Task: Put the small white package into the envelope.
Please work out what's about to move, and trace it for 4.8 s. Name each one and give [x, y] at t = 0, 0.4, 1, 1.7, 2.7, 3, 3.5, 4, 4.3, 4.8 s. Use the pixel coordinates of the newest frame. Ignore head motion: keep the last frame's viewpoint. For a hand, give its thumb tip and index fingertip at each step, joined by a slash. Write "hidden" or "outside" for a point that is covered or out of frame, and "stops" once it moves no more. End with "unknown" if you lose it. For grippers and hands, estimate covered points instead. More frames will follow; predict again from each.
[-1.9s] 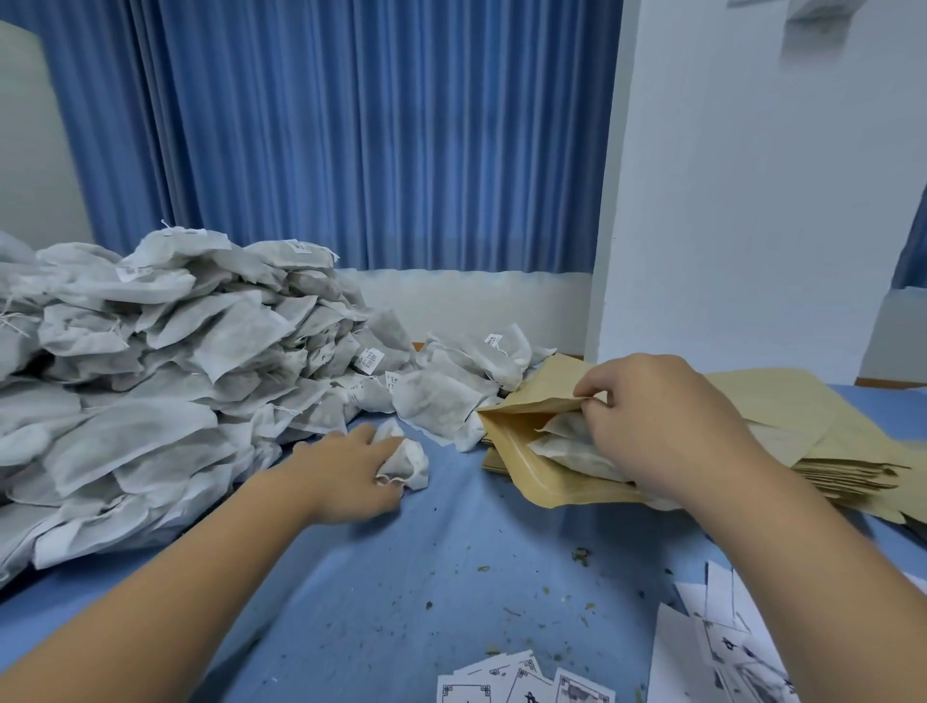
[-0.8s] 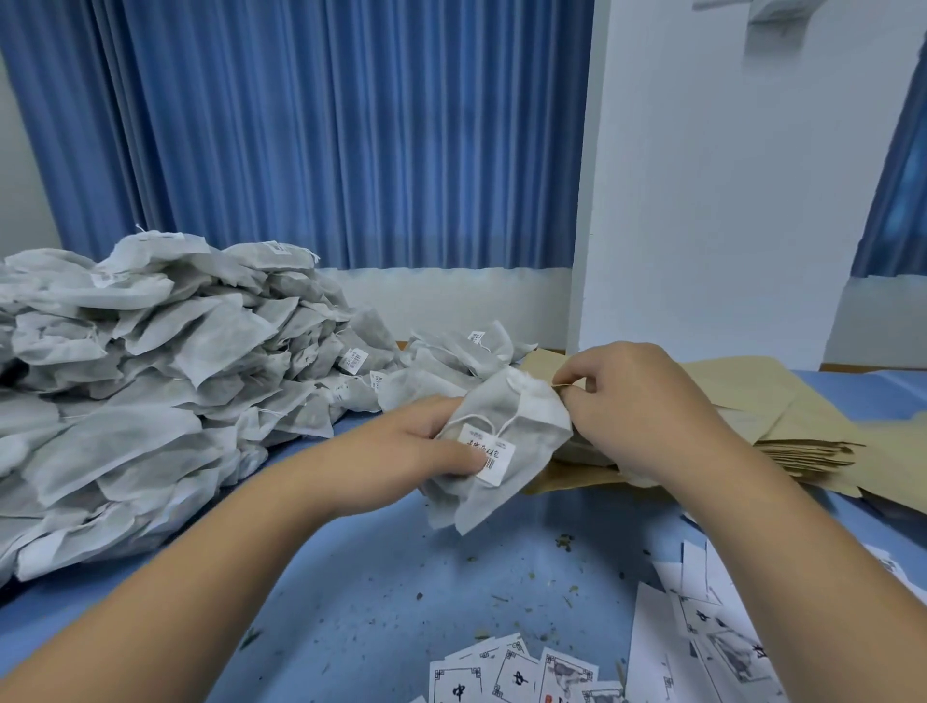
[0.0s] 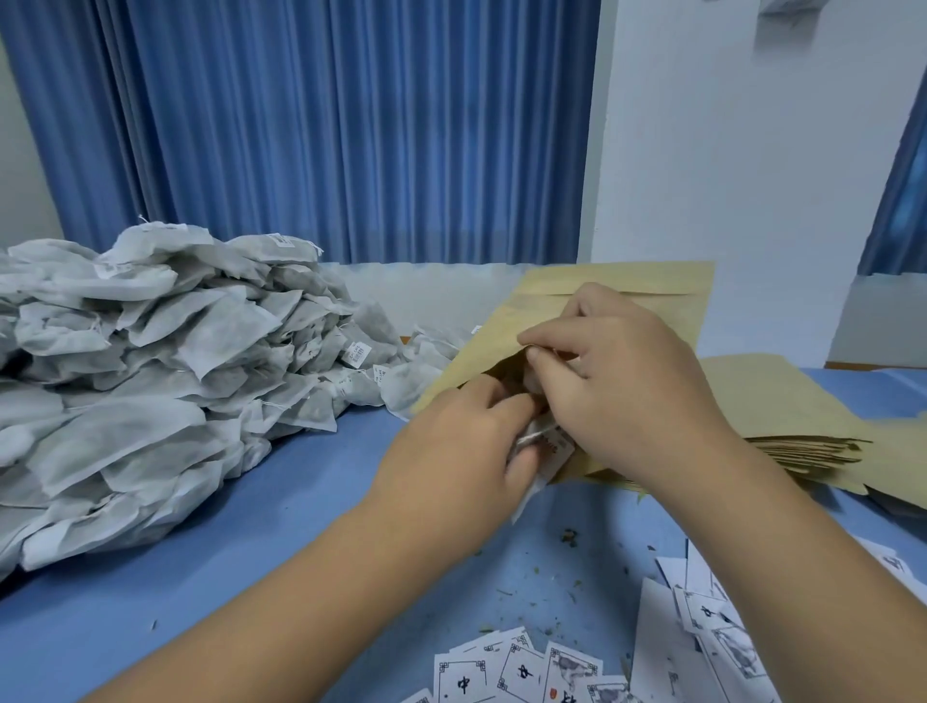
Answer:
kraft paper envelope: [558, 326] [550, 326] [540, 325] [510, 345] [525, 393] [528, 394] [527, 368] [631, 385] [662, 390] [577, 353]
small white sachet: [539, 446] [537, 405] [534, 420] hidden [479, 431] [503, 441] [487, 420] [550, 399] hidden hidden
left hand: [541, 426]/[539, 407] [532, 434]/[541, 409] [508, 441]/[556, 411] [495, 504]/[512, 449] [461, 380]/[456, 339] [489, 396]/[516, 372] [481, 358]/[510, 368] [532, 363]/[577, 348] [571, 372]/[606, 342] [522, 356]/[557, 328]
right hand: [536, 343]/[514, 348] [554, 323]/[532, 322] [546, 312]/[523, 305] [519, 344]/[486, 345] [555, 343]/[519, 335] [547, 350]/[513, 346] [529, 441]/[515, 437] [601, 473]/[526, 350] [618, 471]/[592, 429] [571, 409]/[560, 399]

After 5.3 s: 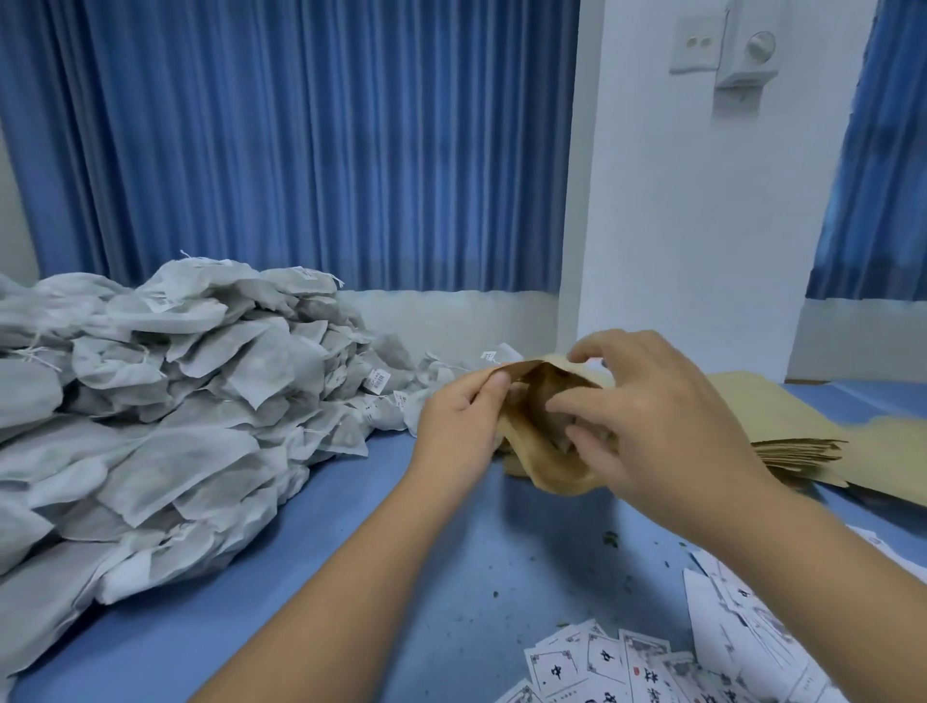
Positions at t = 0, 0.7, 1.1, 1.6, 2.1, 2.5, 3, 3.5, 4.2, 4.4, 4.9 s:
kraft paper envelope: [553, 413] [532, 415] [544, 413] [548, 412] [581, 430] [581, 425] [538, 388] [552, 410] [581, 391] [585, 378] [581, 404]
small white sachet: [275, 362] [278, 358] [278, 358] [414, 413] [571, 390] [571, 382] [558, 435] [544, 425] hidden hidden hidden
left hand: [501, 375]/[532, 372] [315, 392]/[307, 379] [308, 407]/[288, 387] [405, 388]/[424, 400] [534, 405]/[559, 401] [538, 427]/[551, 416] [545, 418]/[545, 432] [498, 386]/[526, 396] [521, 365]/[542, 344] [559, 370]/[583, 343] [537, 415]/[554, 389]
right hand: [582, 427]/[565, 427] [574, 388]/[546, 393] [581, 383]/[553, 386] [591, 378]/[564, 385] [596, 378]/[571, 391] [593, 373]/[559, 384] [581, 379]/[540, 371] [583, 381]/[552, 392] [559, 450]/[525, 426] [564, 454]/[571, 440] [581, 491]/[563, 461]

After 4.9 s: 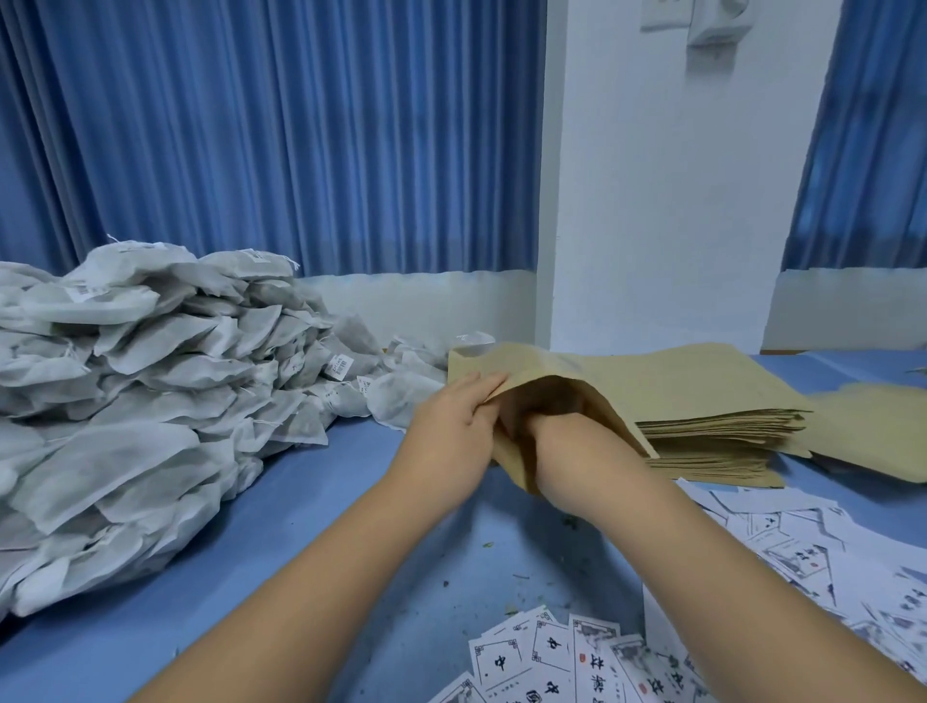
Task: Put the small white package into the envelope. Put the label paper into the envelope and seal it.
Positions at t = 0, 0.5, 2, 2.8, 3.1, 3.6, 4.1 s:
kraft paper envelope: [539, 384] [530, 402] [557, 419] [560, 410] [566, 407] stops
printed label paper: hidden hidden [635, 518] [558, 484] hidden hidden hidden
left hand: [490, 398]/[510, 370] [489, 399]/[495, 370] [522, 440]/[532, 398] [539, 431]/[550, 393] [537, 431]/[551, 391] [545, 434]/[560, 392] [545, 426]/[562, 385]
right hand: [541, 475]/[525, 444] [546, 465]/[532, 479] [588, 524]/[624, 542] [562, 506]/[561, 484] [572, 520]/[543, 475] [563, 470]/[561, 482] [544, 458]/[541, 456]

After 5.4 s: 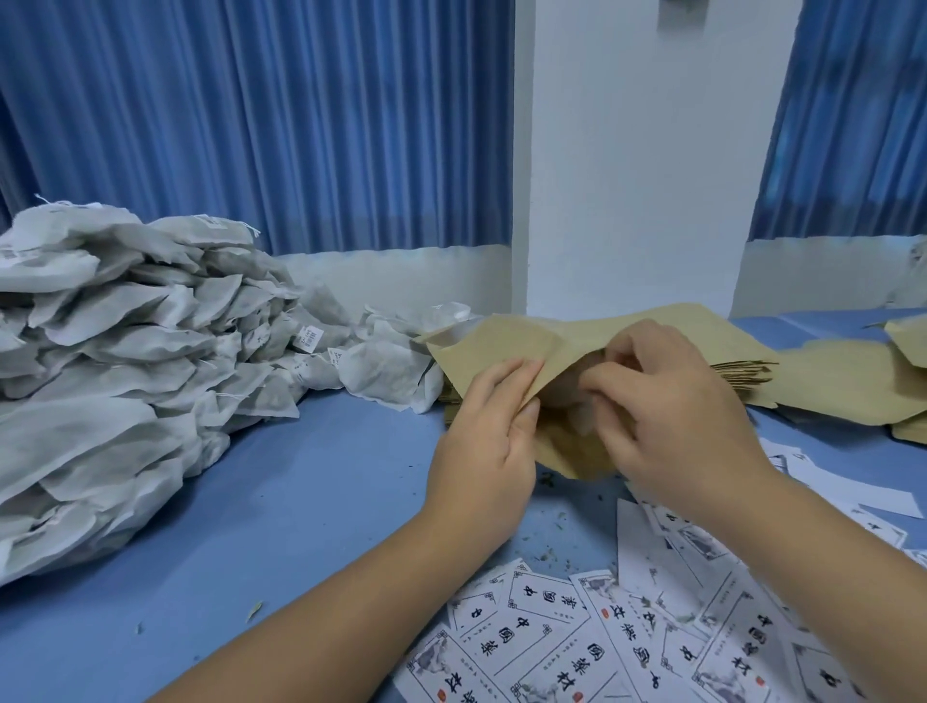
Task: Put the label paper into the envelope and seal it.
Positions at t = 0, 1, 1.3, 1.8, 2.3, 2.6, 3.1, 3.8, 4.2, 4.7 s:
kraft paper envelope: [543, 370] [437, 532] [469, 534] [483, 540] [444, 551] [440, 552] [440, 554] [438, 558] [419, 564] [401, 576]
left hand: [528, 400]/[545, 359] [312, 629]/[341, 525] [434, 542]/[439, 446] [377, 592]/[411, 606] outside/[480, 625] outside/[474, 651] outside/[450, 657] outside/[449, 667] outside/[426, 682] outside
right hand: [605, 399]/[594, 396] outside/[525, 601] outside/[483, 561] outside/[474, 600] outside/[544, 669] outside/[574, 666] [636, 637]/[602, 655] [591, 677]/[570, 672] [609, 639]/[564, 638] [602, 693]/outside

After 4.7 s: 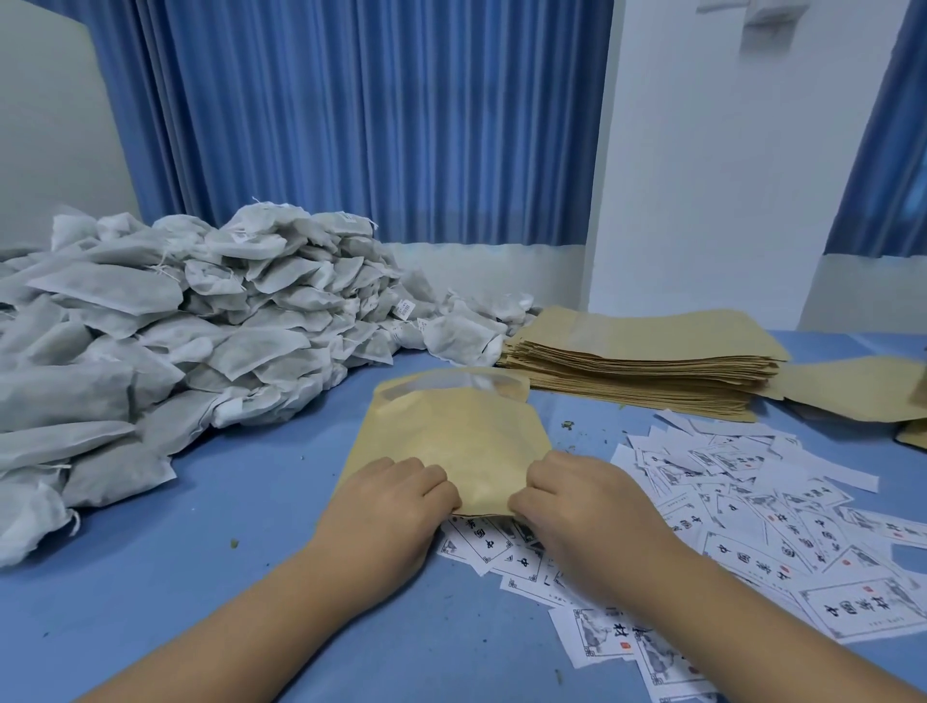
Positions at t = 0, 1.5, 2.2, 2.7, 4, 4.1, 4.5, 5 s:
kraft paper envelope: [453, 438] [474, 438] [483, 443] [498, 437] [499, 424] [491, 427] [467, 442] [589, 418]
left hand: [413, 525]/[435, 518] [405, 478]/[388, 495] [424, 503]/[412, 515] [446, 520]/[447, 520] [442, 472]/[426, 474] [436, 478]/[412, 436] [334, 440]/[352, 445] [447, 473]/[471, 434]
right hand: [566, 527]/[538, 525] [597, 505]/[575, 495] [551, 511]/[542, 517] [550, 503]/[554, 519] [583, 491]/[563, 465] [591, 471]/[551, 443] [548, 505]/[513, 479] [662, 526]/[666, 501]

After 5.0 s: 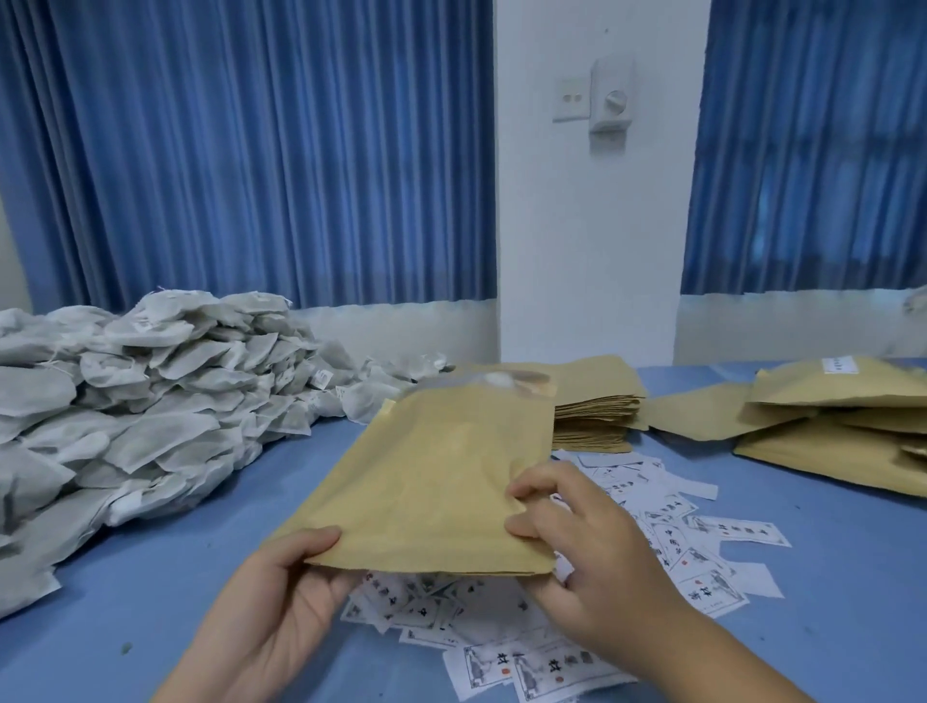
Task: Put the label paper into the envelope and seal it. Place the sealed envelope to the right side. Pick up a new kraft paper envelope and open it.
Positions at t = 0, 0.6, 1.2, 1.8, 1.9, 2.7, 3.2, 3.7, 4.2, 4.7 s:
kraft paper envelope: [449, 471] [824, 324] outside [613, 358] stops
kraft paper envelope: [582, 378] [582, 378] [582, 378] [582, 378] [582, 378] [478, 369] [441, 350] [422, 364] [426, 369] [436, 377]
left hand: [341, 536]/[368, 497] [665, 378]/[679, 381] [805, 425]/[804, 413] [593, 406]/[602, 391] [535, 409]/[545, 396] [421, 463]/[432, 457] [455, 440]/[464, 428] [490, 444]/[492, 424] [437, 421]/[457, 428] [439, 419]/[463, 422]
right hand: [522, 555]/[518, 533] [840, 435]/[816, 402] outside [724, 410]/[710, 402] [667, 420]/[653, 413] [595, 410]/[574, 413] [530, 388]/[525, 399] [443, 403]/[452, 421] [450, 427]/[458, 438] [424, 440]/[423, 437]

